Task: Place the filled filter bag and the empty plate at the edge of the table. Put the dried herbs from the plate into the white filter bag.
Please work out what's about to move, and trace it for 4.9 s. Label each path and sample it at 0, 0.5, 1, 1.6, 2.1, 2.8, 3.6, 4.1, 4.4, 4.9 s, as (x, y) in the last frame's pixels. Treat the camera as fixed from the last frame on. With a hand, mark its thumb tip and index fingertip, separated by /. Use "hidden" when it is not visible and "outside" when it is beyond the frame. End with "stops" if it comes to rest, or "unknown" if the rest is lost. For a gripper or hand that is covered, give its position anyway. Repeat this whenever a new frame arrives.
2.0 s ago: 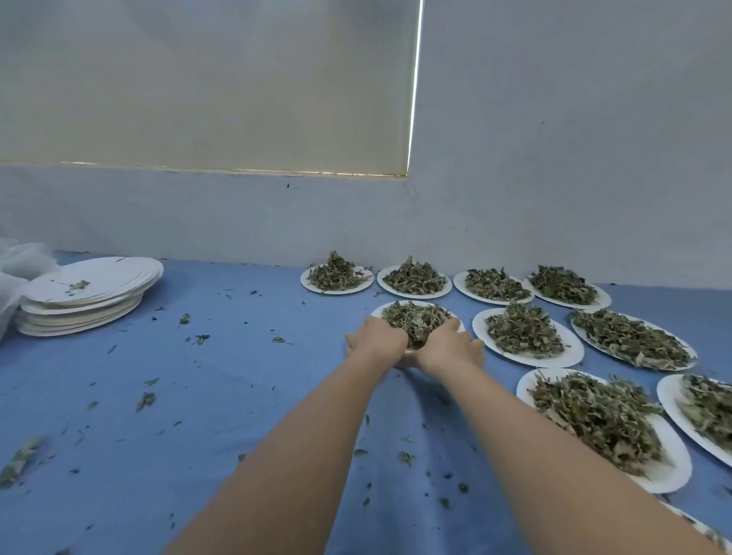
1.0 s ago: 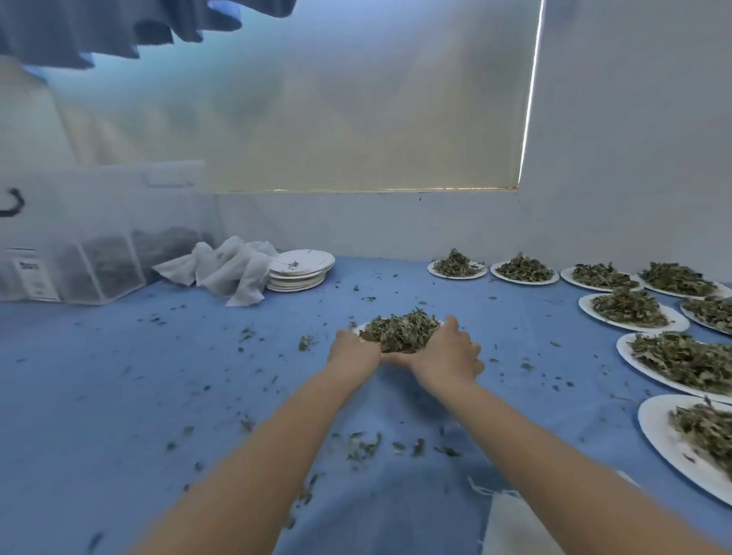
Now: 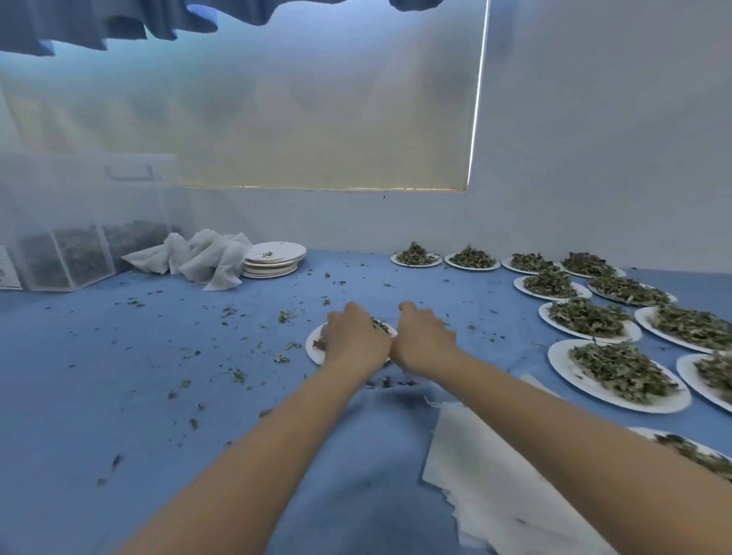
white drawstring filter bag: (509, 475) (520, 461) (492, 424) (356, 285) (345, 271) (352, 267) (341, 273) (350, 274) (324, 290) (341, 288)
left hand: (373, 338)/(357, 314) (455, 428)/(440, 416) (433, 372)/(427, 372) (323, 293)/(298, 271) (344, 214)/(345, 214) (375, 224)/(374, 218) (413, 299)/(393, 237) (347, 285)/(357, 247) (321, 300)/(327, 271) (366, 312)/(350, 245)
right hand: (387, 338)/(403, 307) (468, 416)/(487, 400) (441, 395)/(479, 391) (391, 266)/(390, 268) (342, 231)/(355, 233) (352, 250)/(359, 262) (384, 228)/(357, 248) (385, 216)/(348, 259) (339, 252)/(330, 281) (355, 226)/(316, 270)

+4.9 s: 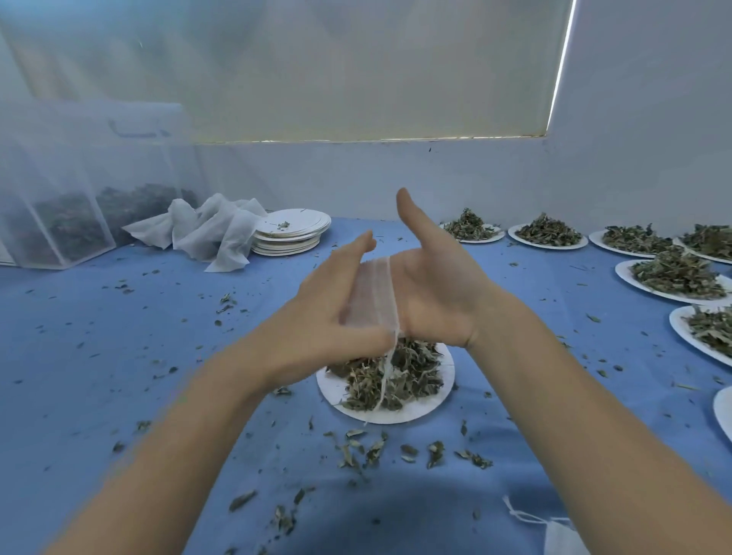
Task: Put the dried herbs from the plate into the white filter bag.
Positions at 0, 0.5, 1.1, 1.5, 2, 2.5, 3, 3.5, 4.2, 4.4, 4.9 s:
white drawstring filter bag: (364, 298) (359, 306) (324, 333) (316, 346) (326, 339) (341, 327) (342, 333) (336, 333) (317, 335) (299, 329) (295, 334)
pile of dried herbs: (389, 372) (389, 372) (389, 372) (389, 372) (389, 372) (389, 372) (389, 372) (389, 372) (389, 372) (389, 372) (359, 380)
left hand: (405, 353)/(380, 224) (373, 330)/(371, 236) (322, 348)/(324, 297) (316, 373)/(322, 305) (333, 364)/(323, 297) (360, 342)/(332, 303) (366, 351)/(338, 297) (361, 355)/(343, 295) (317, 363)/(315, 308) (298, 362)/(297, 307) (293, 367)/(297, 314)
right hand: (389, 192)/(323, 268) (378, 187)/(306, 283) (367, 378)/(363, 350) (368, 369)/(360, 357) (352, 318)/(351, 304) (345, 322)/(340, 310) (360, 327)/(364, 327) (347, 324)/(325, 314) (348, 315)/(329, 316) (358, 375)/(328, 349) (348, 393)/(323, 384)

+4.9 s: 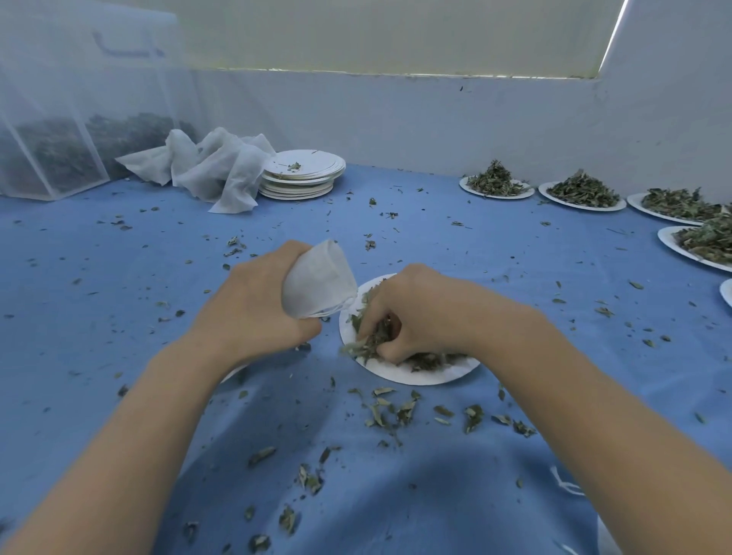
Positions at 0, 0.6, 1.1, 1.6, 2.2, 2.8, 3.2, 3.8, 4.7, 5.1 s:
white drawstring filter bag: (317, 281) (344, 297) (363, 287) (378, 289) (365, 291) (359, 299) (359, 299) (354, 275) (344, 267) (358, 280)
pile of dried herbs: (389, 335) (412, 288) (399, 256) (435, 329) (435, 329) (435, 329) (439, 278) (386, 258) (382, 262) (380, 261)
left hand: (313, 318)/(320, 260) (339, 319)/(341, 255) (363, 313)/(358, 245) (381, 321)/(370, 263) (374, 319)/(365, 259) (367, 331)/(361, 267) (367, 331)/(360, 268) (373, 305)/(349, 248) (373, 283)/(345, 242) (388, 299)/(361, 247)
right hand: (374, 348)/(346, 337) (404, 281)/(384, 278) (379, 273)/(370, 258) (391, 289)/(361, 276) (399, 284)/(374, 275) (423, 312)/(418, 315) (431, 259)/(427, 258) (383, 245)/(381, 237) (385, 264)/(371, 256) (374, 278)/(376, 250)

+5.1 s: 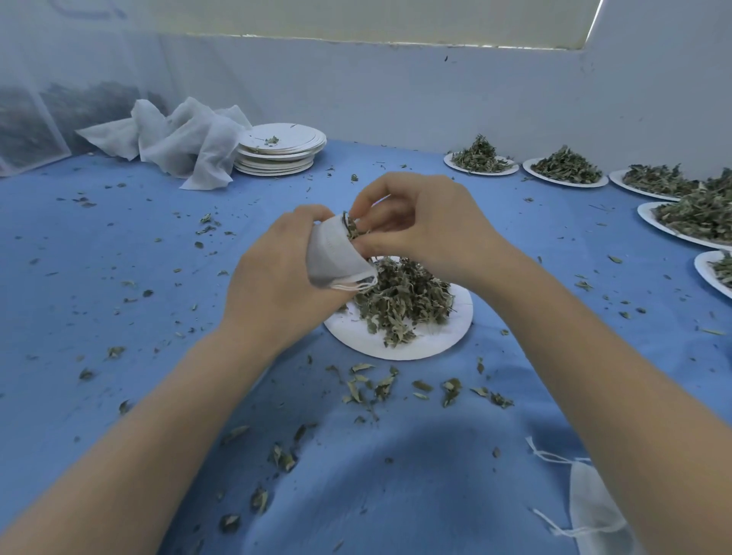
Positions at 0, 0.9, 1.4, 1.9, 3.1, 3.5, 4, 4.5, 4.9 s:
white drawstring filter bag: (335, 255) (347, 263) (346, 264) (328, 251) (345, 269) (346, 266) (328, 245) (341, 258) (338, 252)
pile of dried herbs: (351, 229) (402, 306) (402, 306) (402, 306) (384, 255) (397, 299) stops
left hand: (366, 274)/(337, 221) (372, 280)/(346, 238) (384, 282)/(361, 255) (314, 283)/(311, 220) (338, 297)/(334, 240) (335, 293)/(332, 229) (333, 274)/(315, 221) (350, 282)/(333, 224) (358, 277)/(335, 224)
right hand: (351, 252)/(352, 222) (349, 249)/(329, 248) (350, 264)/(335, 272) (382, 232)/(362, 232) (357, 268)/(339, 245) (358, 261)/(361, 225) (359, 212)/(357, 175) (364, 250)/(355, 235) (344, 235)/(325, 228)

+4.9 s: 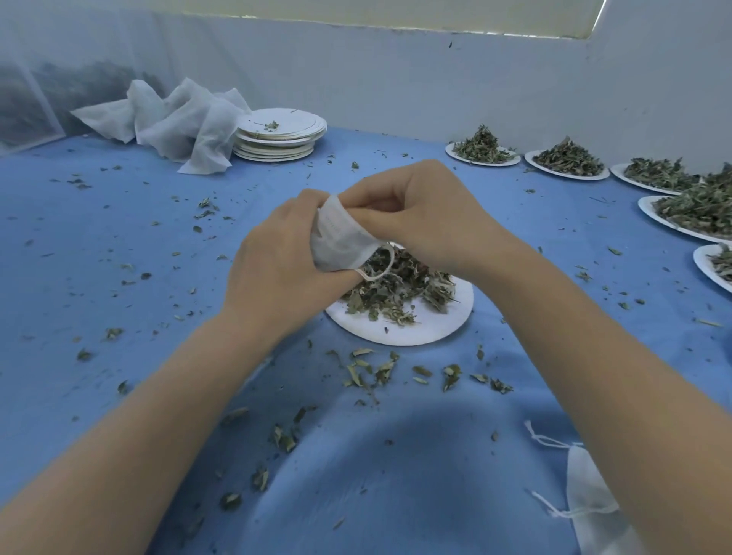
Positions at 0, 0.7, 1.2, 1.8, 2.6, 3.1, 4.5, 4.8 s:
white drawstring filter bag: (340, 237) (343, 236) (345, 241) (297, 227) (294, 229) (304, 239) (340, 238) (335, 227)
pile of dried herbs: (398, 286) (398, 286) (398, 286) (398, 286) (383, 289) (387, 223) (398, 283) (398, 283)
left hand: (360, 262)/(337, 208) (361, 260)/(343, 200) (362, 259)/(346, 215) (289, 266)/(281, 203) (281, 267)/(279, 210) (290, 274)/(291, 214) (350, 269)/(335, 214) (361, 280)/(341, 171)
right hand: (346, 219)/(327, 211) (352, 228)/(331, 222) (337, 248)/(329, 251) (401, 202)/(362, 208) (369, 303)/(355, 292) (379, 222)/(371, 210) (352, 224)/(321, 213) (351, 221)/(321, 211)

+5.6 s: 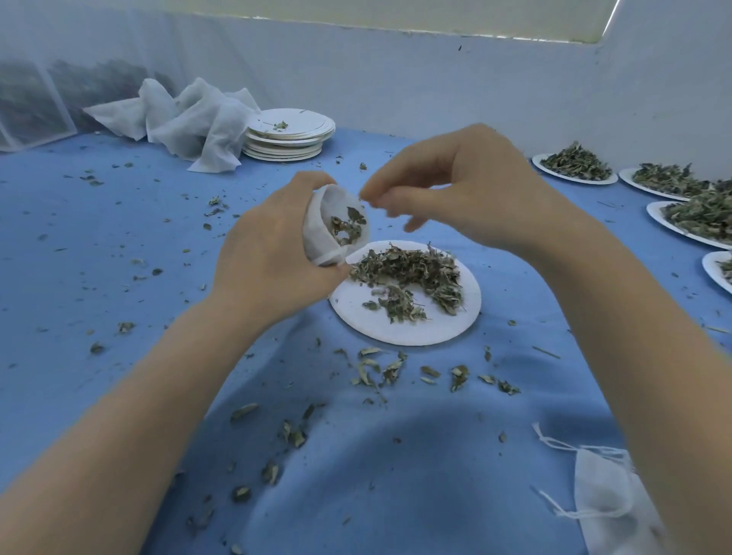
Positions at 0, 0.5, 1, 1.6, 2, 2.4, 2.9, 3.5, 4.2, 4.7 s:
white drawstring filter bag: (332, 227) (341, 246) (344, 249) (343, 254) (348, 235) (350, 235) (352, 236) (355, 240) (346, 240) (307, 231)
pile of dried herbs: (408, 278) (408, 278) (405, 268) (397, 293) stops
left hand: (339, 258)/(331, 186) (339, 271)/(345, 207) (347, 273)/(348, 210) (347, 272)/(341, 219) (361, 243)/(337, 202) (367, 245)/(347, 202) (359, 242)/(346, 199) (365, 254)/(359, 192) (371, 264)/(354, 200) (301, 262)/(300, 207)
right hand: (382, 197)/(360, 191) (427, 261)/(403, 255) (410, 260)/(406, 256) (388, 234)/(403, 249) (361, 234)/(341, 203) (352, 236)/(337, 219) (352, 227)/(345, 224) (359, 245)/(337, 233) (369, 255)/(331, 236) (385, 239)/(346, 247)

